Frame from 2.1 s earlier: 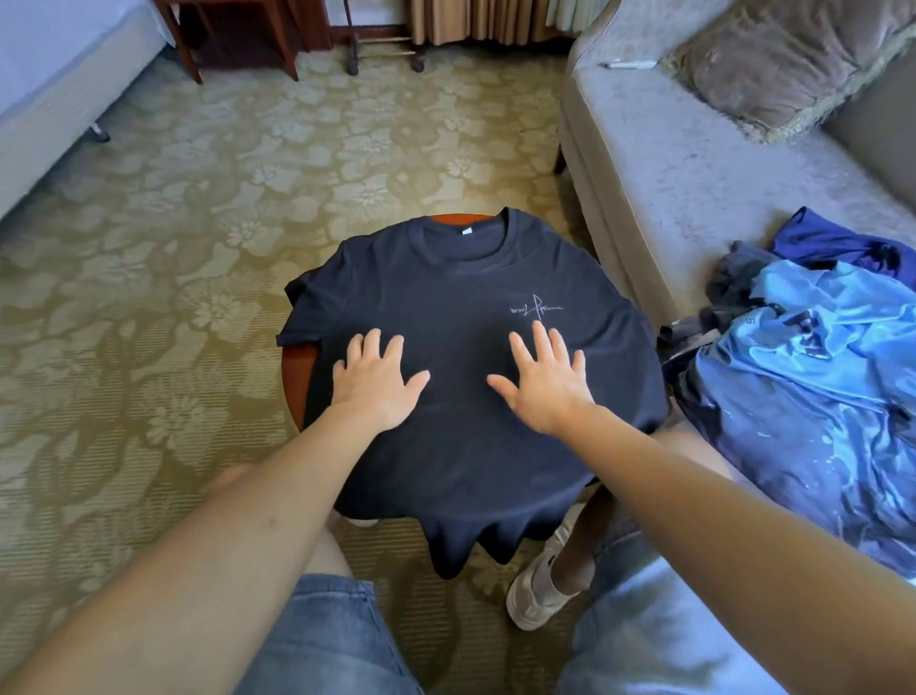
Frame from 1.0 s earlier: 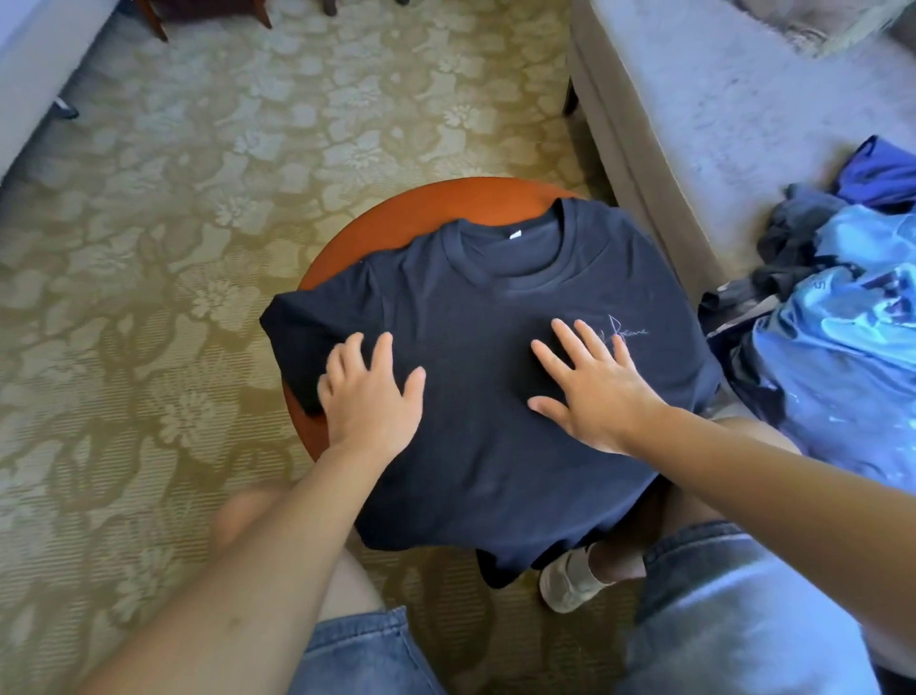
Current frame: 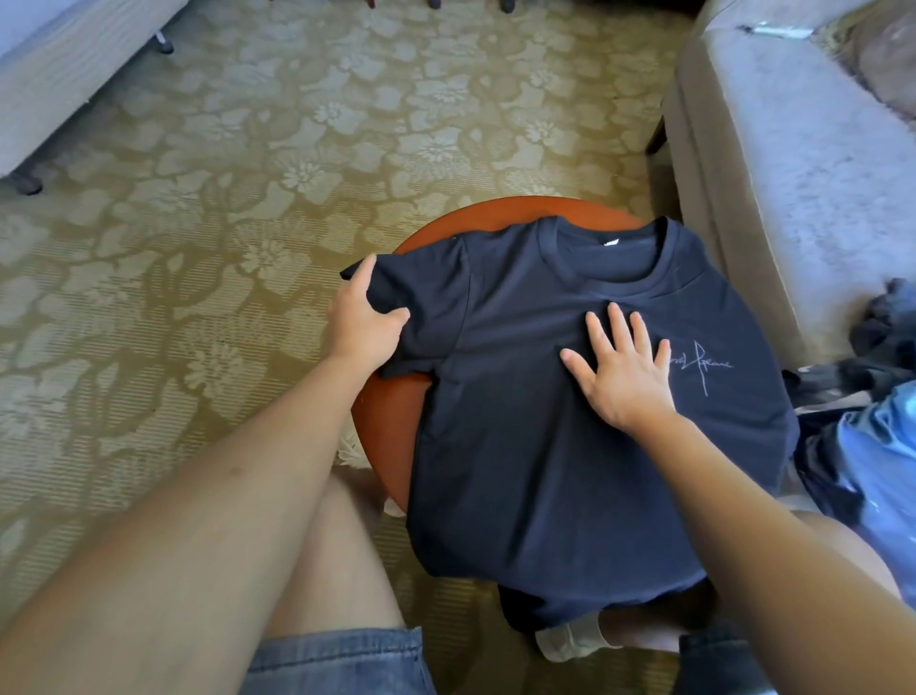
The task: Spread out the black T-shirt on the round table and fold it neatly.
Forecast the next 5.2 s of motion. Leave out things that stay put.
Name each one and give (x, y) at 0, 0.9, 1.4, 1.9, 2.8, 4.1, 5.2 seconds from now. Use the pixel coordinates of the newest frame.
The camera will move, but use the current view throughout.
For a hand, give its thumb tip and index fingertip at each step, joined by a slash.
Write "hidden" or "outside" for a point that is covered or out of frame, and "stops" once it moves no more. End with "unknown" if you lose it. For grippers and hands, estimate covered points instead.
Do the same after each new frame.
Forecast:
black T-shirt: (580, 413) (569, 403) (562, 407) (567, 412) (540, 403) (543, 387) (546, 396)
left hand: (404, 307)/(367, 251) (387, 297)/(335, 240) (392, 282)/(387, 191) (455, 346)/(422, 306) (457, 334)/(424, 285) (672, 371)/(651, 322) (496, 330)/(455, 292)
right hand: (567, 350)/(595, 313) (548, 347)/(577, 309) (507, 339)/(541, 303) (562, 363)/(588, 325) (573, 350)/(605, 315) (799, 356)/(796, 339) (651, 362)/(685, 332)

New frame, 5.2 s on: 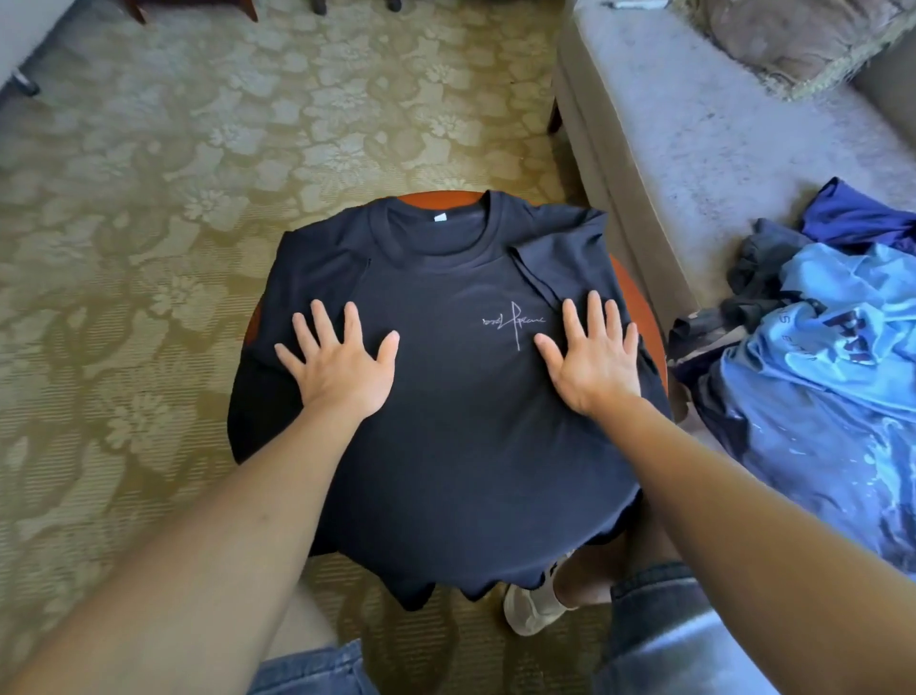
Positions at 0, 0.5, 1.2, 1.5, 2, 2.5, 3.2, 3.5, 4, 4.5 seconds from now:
black T-shirt: (451, 387) (458, 387) (463, 421) (468, 405) (464, 362) (465, 379) (478, 392) (483, 405) (489, 497) (486, 547)
left hand: (388, 332)/(344, 302) (385, 307)/(320, 273) (256, 482)/(244, 414) (259, 334)/(270, 315) (303, 383)/(260, 348) (247, 446)/(229, 399) (312, 400)/(307, 404) (320, 410)/(320, 341) (216, 409)/(255, 396) (166, 506)/(199, 510)
right hand: (541, 335)/(571, 301) (573, 317)/(607, 282) (690, 433)/(676, 405) (687, 309)/(652, 291) (628, 366)/(651, 333) (652, 421)/(663, 428) (679, 400)/(675, 397) (699, 432)/(691, 399) (812, 410)/(769, 419) (790, 461)/(796, 486)

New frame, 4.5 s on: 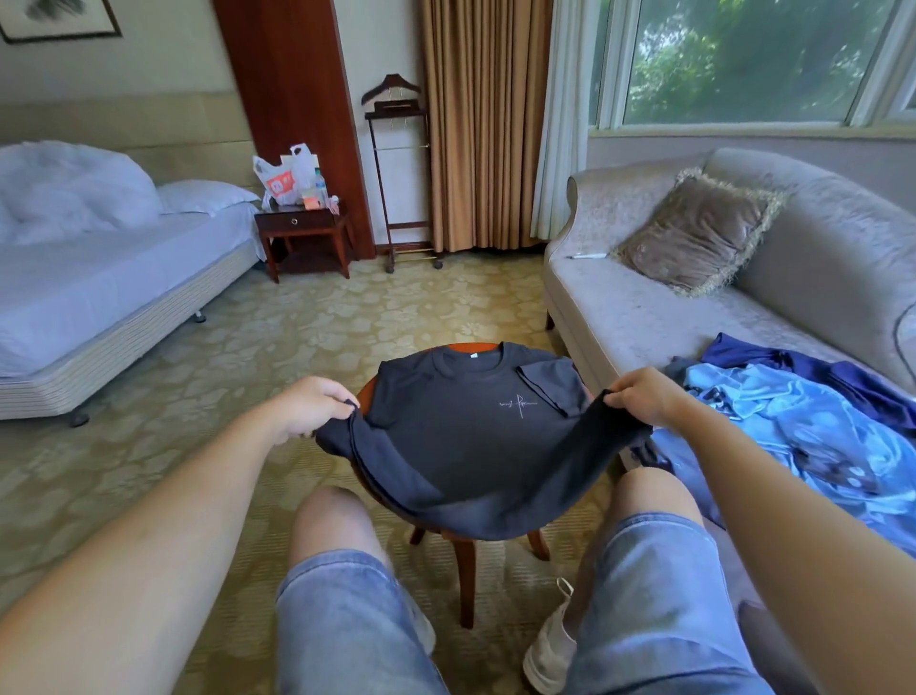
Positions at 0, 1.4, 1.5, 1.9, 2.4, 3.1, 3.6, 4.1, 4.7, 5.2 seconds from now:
black T-shirt: (475, 437) (472, 402) (469, 399) (475, 411) (476, 420) (472, 399) (504, 406) (490, 405) (486, 411) (476, 408)
left hand: (348, 408)/(359, 412) (407, 378)/(393, 366) (411, 390)/(394, 379) (405, 421)/(385, 409) (388, 425)/(366, 400) (422, 356)/(423, 334) (552, 378)/(533, 363) (500, 441)/(477, 413) (467, 440)/(448, 406) (437, 409)/(405, 390)
right hand: (608, 398)/(608, 404) (527, 372)/(537, 361) (507, 390)/(521, 378) (504, 419)/(520, 403) (500, 423)/(515, 403) (551, 395)/(556, 397) (575, 393)/(564, 405) (531, 417)/(523, 415) (512, 405)/(522, 391) (521, 407)/(533, 400)

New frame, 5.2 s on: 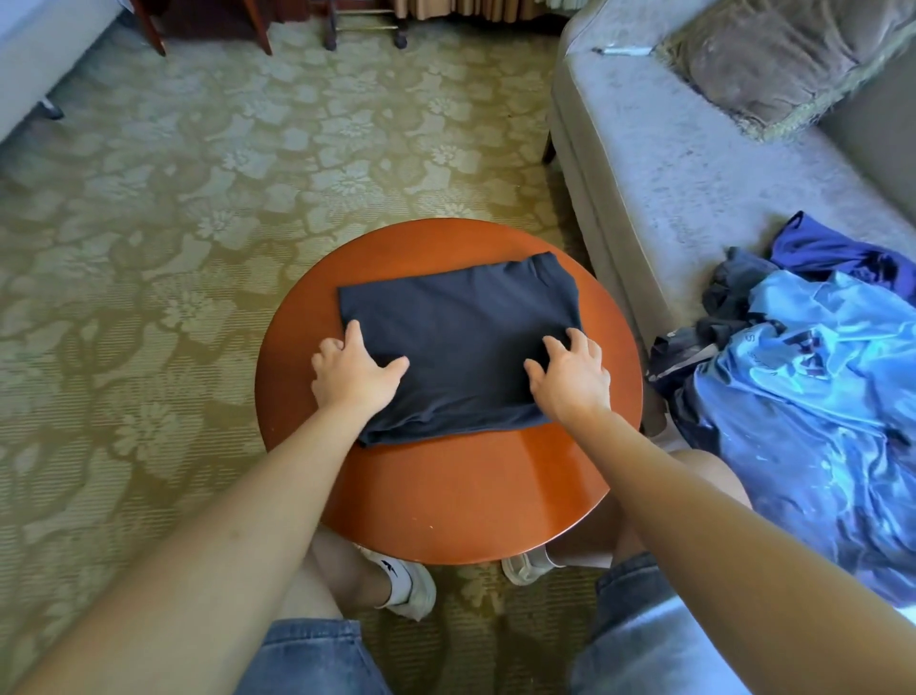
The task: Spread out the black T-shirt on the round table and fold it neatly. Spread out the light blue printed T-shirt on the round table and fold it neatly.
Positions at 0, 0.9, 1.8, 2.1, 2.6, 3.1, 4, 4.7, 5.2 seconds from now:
black T-shirt: (461, 348) (470, 377) (517, 354) (695, 375) outside outside outside outside hidden
light blue printed T-shirt: (816, 401) (816, 401) (816, 401) (816, 401) (816, 401) (816, 401) (822, 425) (804, 378) (498, 273)
left hand: (401, 354)/(350, 318) (364, 366)/(356, 342) (423, 344)/(432, 302) (688, 360)/(711, 311) outside outside (675, 347)/(659, 321) outside/(902, 336) (533, 184)/(484, 195)
right hand: (531, 357)/(547, 338) (574, 336)/(590, 316) (713, 373)/(739, 363) outside outside outside (809, 367)/(800, 363) outside outside

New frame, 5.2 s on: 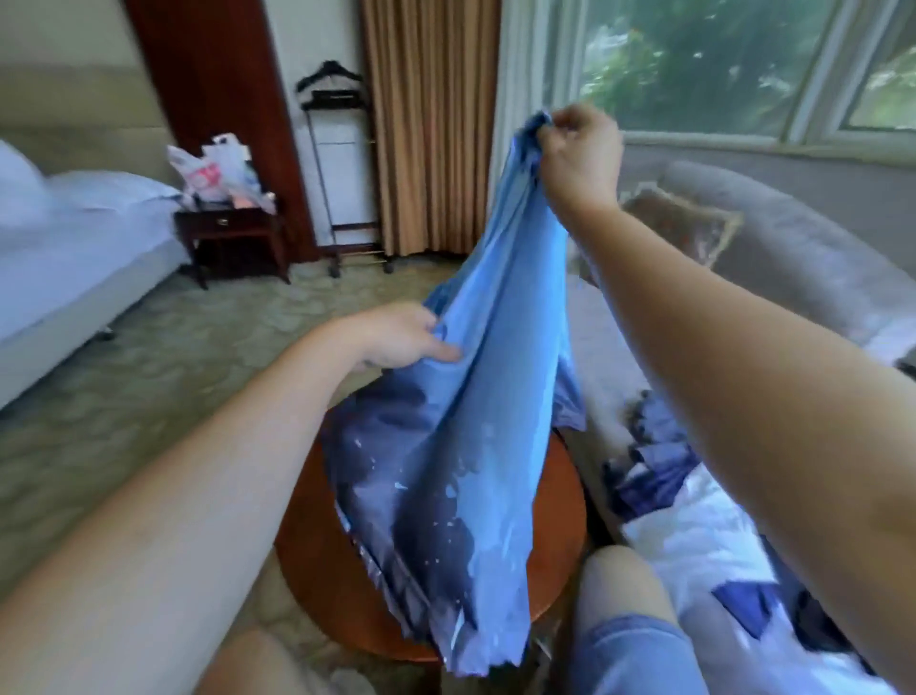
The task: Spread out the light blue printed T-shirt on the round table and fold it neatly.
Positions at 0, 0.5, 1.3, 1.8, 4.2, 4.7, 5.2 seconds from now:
light blue printed T-shirt: (465, 416) (397, 507) (407, 483) (408, 478) (503, 498) (459, 433) (415, 371)
left hand: (458, 354)/(433, 359) (361, 462)/(367, 454) (416, 574)/(418, 589) (404, 527)/(406, 521) unknown
right hand: (542, 131)/(532, 141) (428, 577)/(424, 558) (424, 609)/(428, 577) (415, 531)/(419, 534) (661, 170)/(663, 176) unknown

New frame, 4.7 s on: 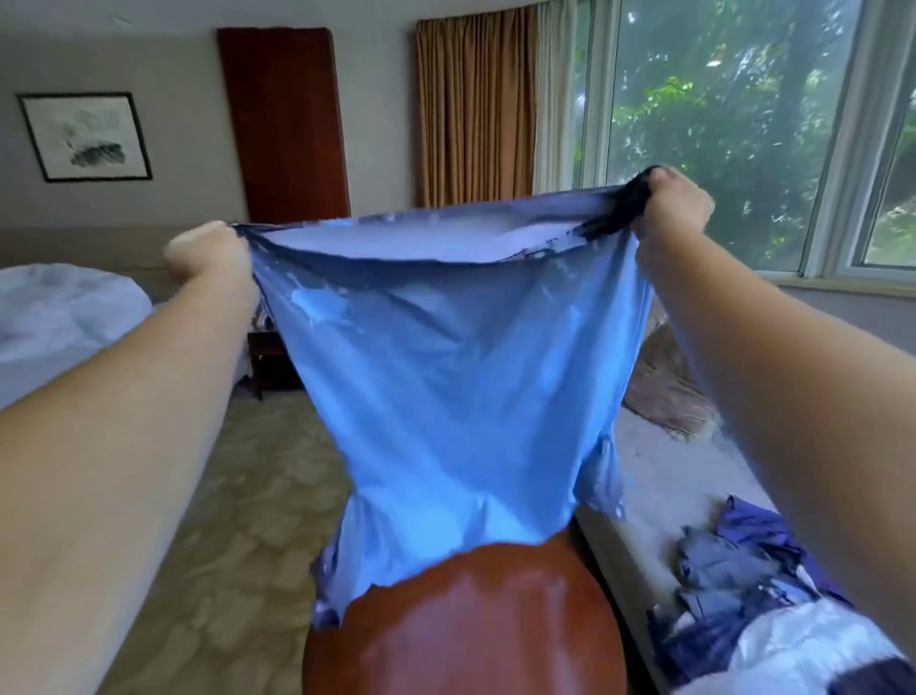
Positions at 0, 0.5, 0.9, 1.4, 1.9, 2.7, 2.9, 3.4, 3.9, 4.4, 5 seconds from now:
light blue printed T-shirt: (486, 566) (448, 502) (474, 574) (476, 689) (473, 672) (467, 680) (469, 686) (469, 687) (481, 676) (489, 675) (501, 665)

